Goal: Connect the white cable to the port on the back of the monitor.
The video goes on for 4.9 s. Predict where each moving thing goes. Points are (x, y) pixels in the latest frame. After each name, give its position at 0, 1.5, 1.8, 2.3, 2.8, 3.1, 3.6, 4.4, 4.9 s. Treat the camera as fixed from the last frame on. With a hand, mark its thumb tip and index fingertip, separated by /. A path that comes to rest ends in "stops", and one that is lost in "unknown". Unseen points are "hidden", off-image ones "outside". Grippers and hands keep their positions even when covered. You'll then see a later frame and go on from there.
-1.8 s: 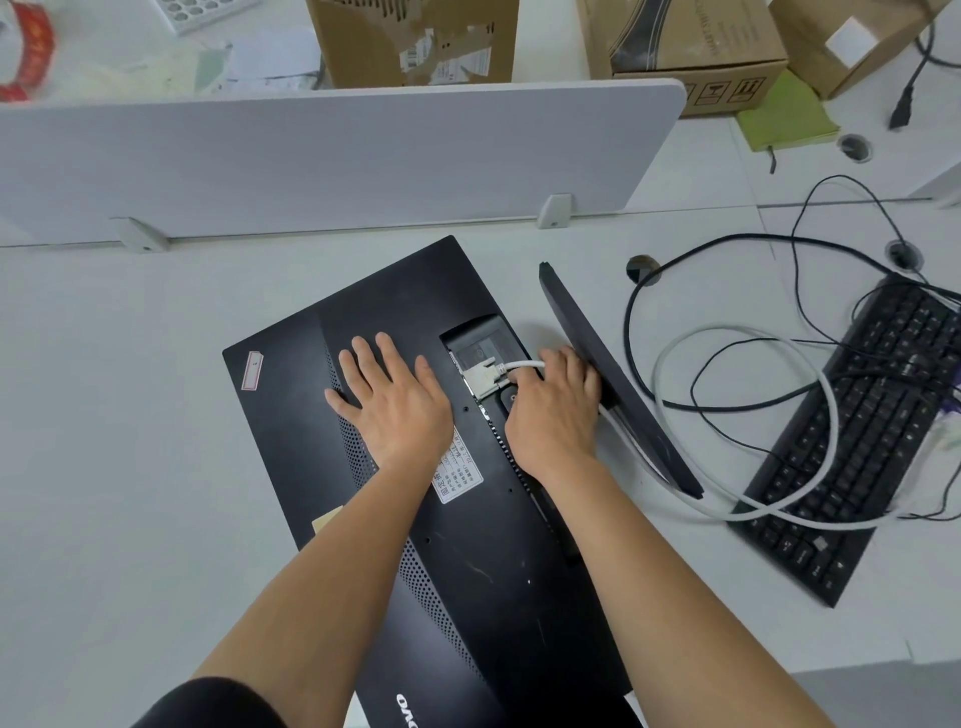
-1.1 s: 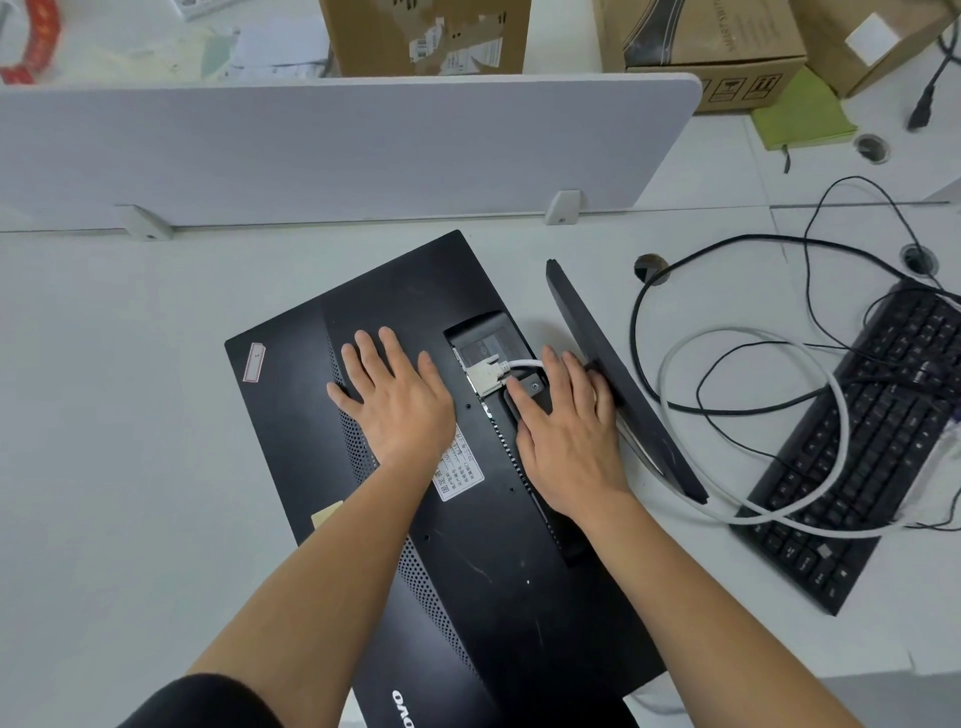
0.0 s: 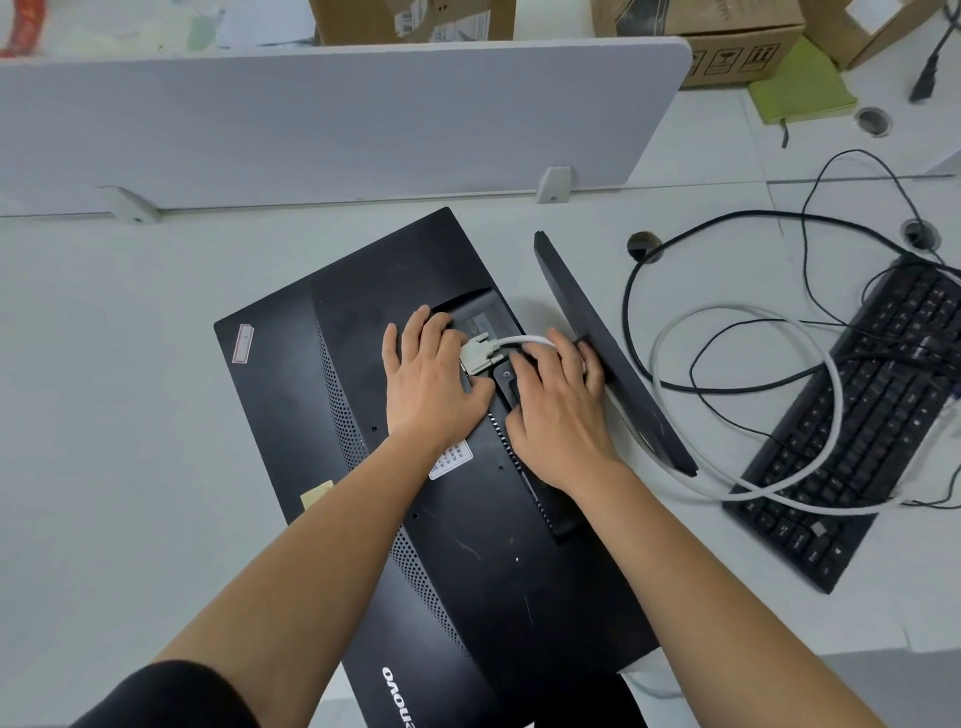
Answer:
right hand: (521, 406)/(523, 358) (512, 403)/(505, 353) (513, 407)/(507, 354) (506, 404)/(504, 356) (507, 400)/(507, 352) (505, 399)/(506, 355) (506, 405)/(509, 375) (506, 406)/(508, 367) (505, 407)/(510, 362)

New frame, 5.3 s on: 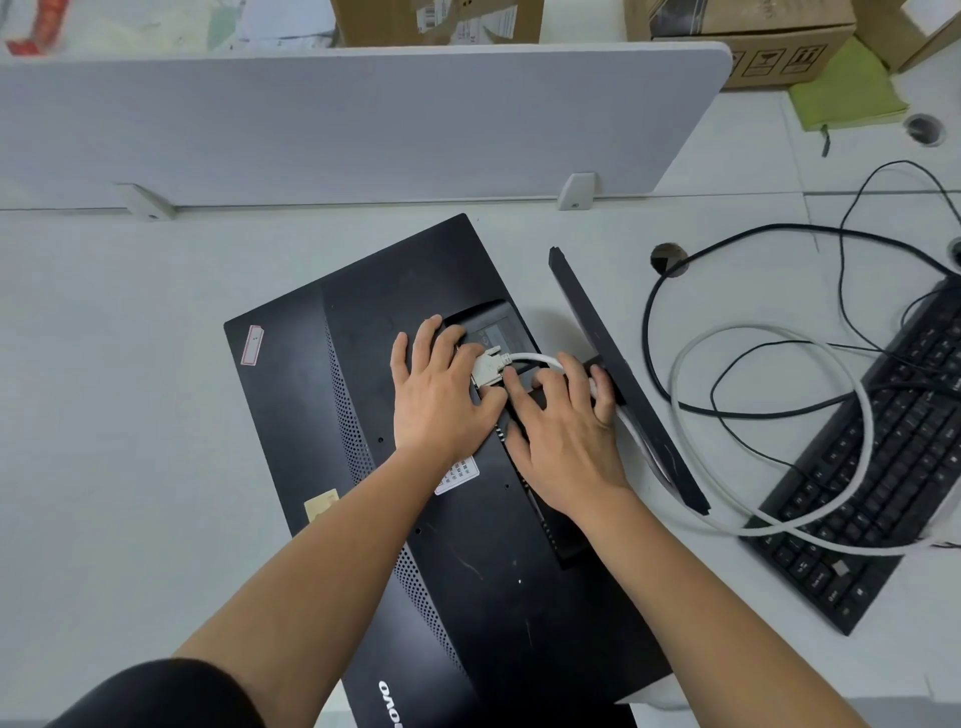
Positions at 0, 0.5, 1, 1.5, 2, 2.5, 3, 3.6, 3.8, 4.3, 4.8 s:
left hand: (492, 381)/(478, 353) (492, 378)/(476, 354) (491, 379)/(480, 355) (489, 379)/(478, 354) (486, 381)/(478, 356) (486, 380)/(479, 355) (485, 381)/(480, 355) (454, 367)/(456, 336) (443, 363)/(445, 334) (435, 368)/(440, 337) (437, 369)/(442, 342)
right hand: (513, 417)/(518, 372) (514, 418)/(520, 376) (520, 423)/(525, 373) (518, 424)/(519, 373) (516, 425)/(519, 372) (521, 427)/(526, 371) (528, 408)/(518, 385) (520, 393)/(527, 376) (518, 411)/(519, 383) (524, 356)/(523, 375) (527, 375)/(521, 382)

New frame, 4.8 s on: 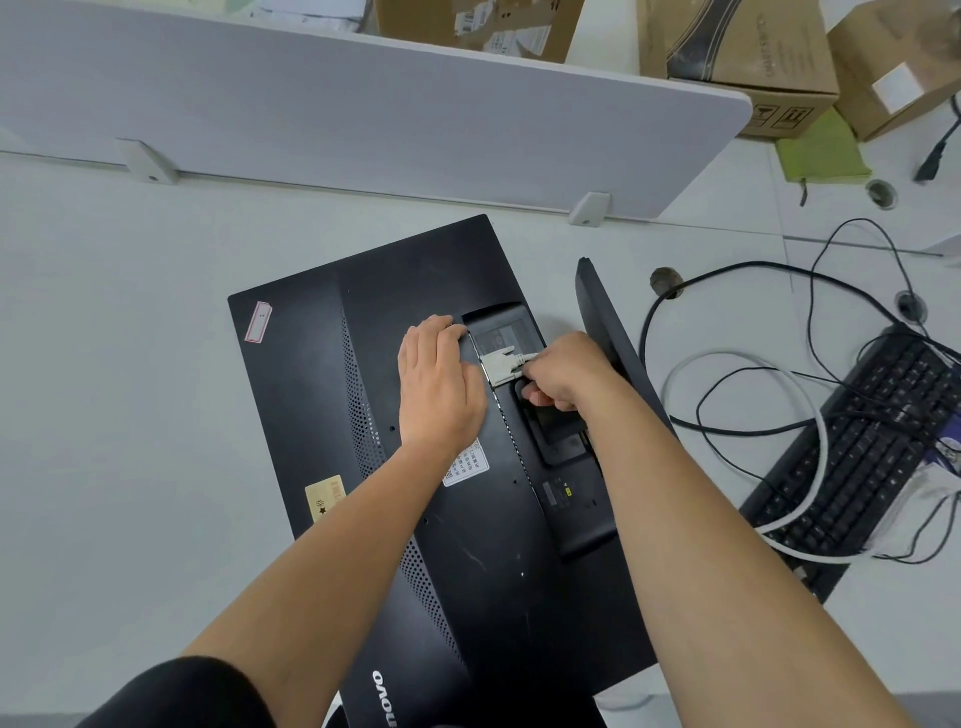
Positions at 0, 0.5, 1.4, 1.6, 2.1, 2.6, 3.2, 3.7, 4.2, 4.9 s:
white video cable: (665, 387) (666, 386) (664, 385) (665, 383) (664, 386) (665, 385) (664, 383) (666, 384) (666, 386) (684, 377)
left hand: (458, 364)/(460, 339) (457, 365)/(461, 341) (460, 367)/(463, 343) (461, 365)/(463, 343) (460, 365)/(463, 343) (461, 365)/(462, 343) (461, 365)/(463, 344) (464, 366)/(464, 344) (464, 363)/(465, 340) (508, 393)/(518, 368)
right hand: (538, 378)/(529, 384) (535, 379)/(517, 380) (524, 369)/(517, 374) (523, 364)/(516, 381) (526, 366)/(518, 373) (531, 375)/(521, 366) (524, 366)/(519, 377) (525, 372)/(518, 373) (533, 361)/(526, 375) (632, 448)/(627, 448)

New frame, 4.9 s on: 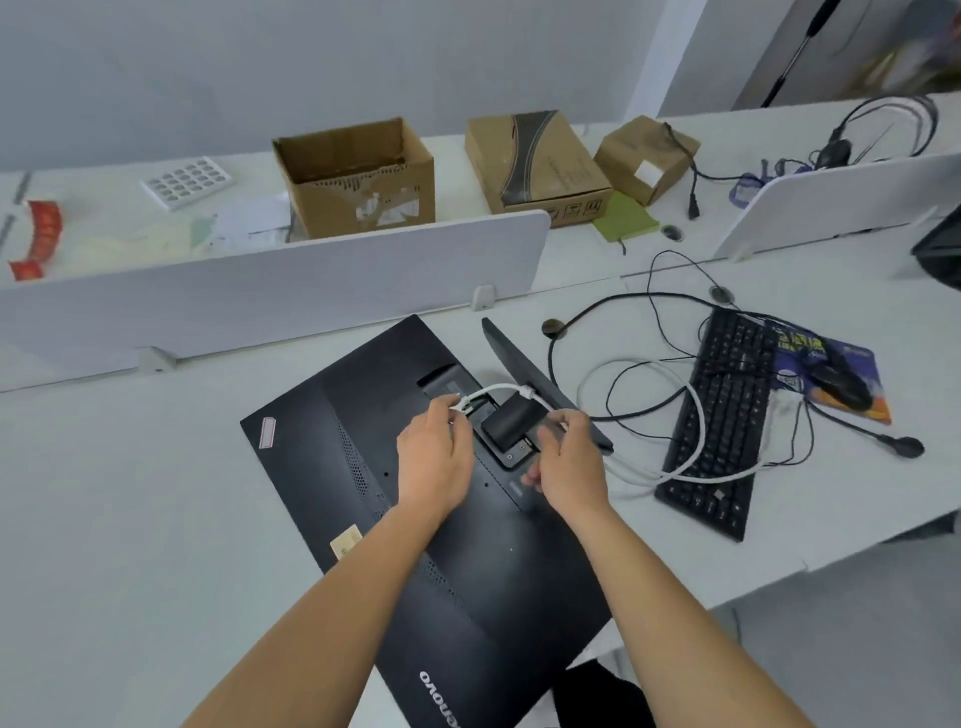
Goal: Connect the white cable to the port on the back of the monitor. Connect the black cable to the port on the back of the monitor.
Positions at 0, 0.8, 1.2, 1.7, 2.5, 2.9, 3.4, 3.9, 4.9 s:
white video cable: (580, 389) (580, 389) (580, 389) (580, 389) (599, 381) (603, 362) (611, 366) (644, 384) (596, 424)
black power cable: (551, 360) (551, 360) (551, 360) (551, 360) (615, 385) (603, 371) (657, 398) (856, 373) (710, 433)
left hand: (455, 414)/(458, 400) (704, 422)/(692, 393) (728, 482)/(701, 450) (679, 469)/(665, 477) (675, 438)/(689, 447) (691, 384)/(682, 384) (700, 370)/(706, 379) (760, 378)/(768, 410) (833, 391)/(827, 403)
right hand: (545, 425)/(544, 428) (813, 436)/(794, 458) (792, 471)/(776, 471) (727, 406)/(703, 367) (801, 395)/(797, 392) (795, 404)/(820, 409) (777, 393)/(782, 426) (869, 328)/(861, 373) (837, 319)/(777, 345)

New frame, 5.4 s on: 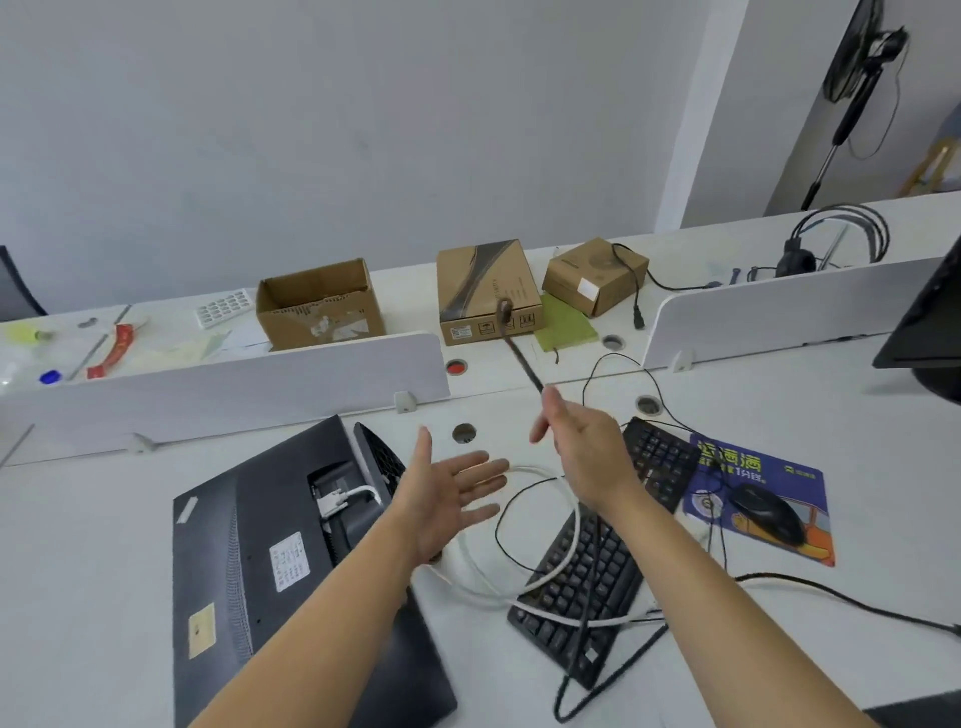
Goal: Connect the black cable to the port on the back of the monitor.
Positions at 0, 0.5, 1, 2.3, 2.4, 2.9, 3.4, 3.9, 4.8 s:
black power cable: (590, 585) (480, 434) (378, 415) (539, 515) (556, 531) (590, 581) (600, 581) (600, 639) (585, 670)
left hand: (429, 428)/(491, 460) (218, 314)/(263, 312) (214, 312)/(258, 307) (288, 433)/(324, 447) (288, 450)/(321, 467) (298, 568)/(301, 545) (296, 577)/(305, 577) (290, 577)/(306, 559) (287, 576)/(261, 564)
right hand: (552, 384)/(535, 439) (492, 451)/(511, 487) (356, 408)/(343, 444) (356, 453)/(361, 440) (384, 477)/(392, 471) (404, 555)/(395, 517) (424, 589)/(415, 569) (375, 591)/(369, 568) (387, 593)/(377, 576)

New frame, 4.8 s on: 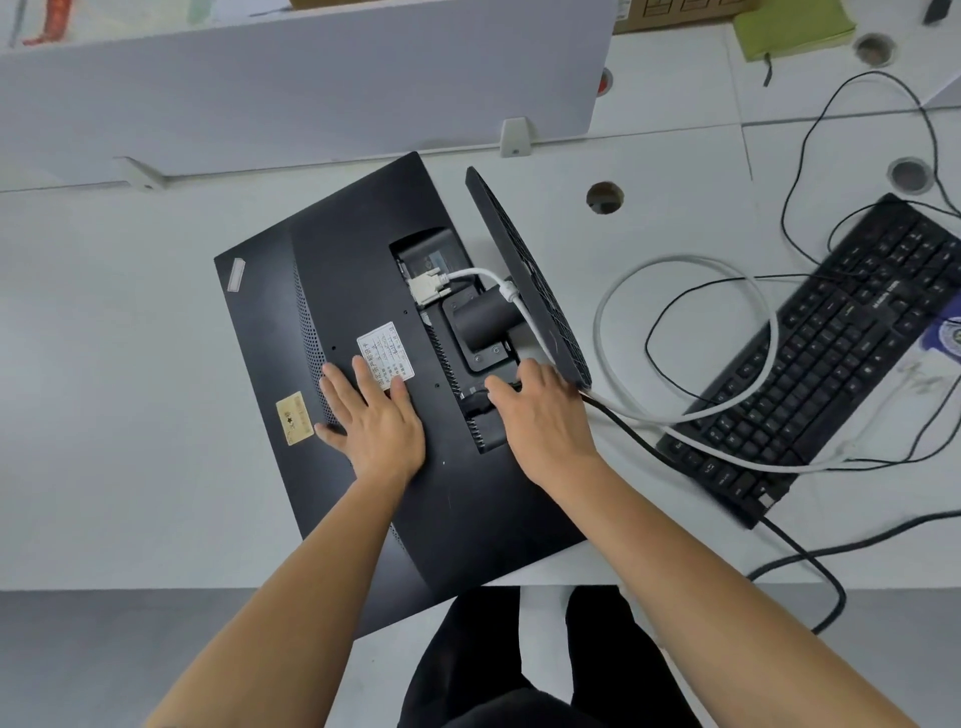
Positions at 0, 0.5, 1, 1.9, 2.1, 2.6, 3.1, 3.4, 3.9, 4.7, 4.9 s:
black power cable: (781, 534) (671, 622) (659, 609) (675, 565) (648, 565) (596, 561) (591, 566) (593, 567) (587, 558) (580, 556) (577, 560)
right hand: (515, 411)/(502, 391) (505, 401)/(496, 384) (509, 407)/(492, 394) (487, 386)/(478, 393) (494, 399)/(477, 397) (489, 402)/(474, 400) (479, 395)/(470, 389) (511, 405)/(508, 387) (490, 388)/(493, 383) (483, 391)/(481, 384) (484, 396)/(483, 388)

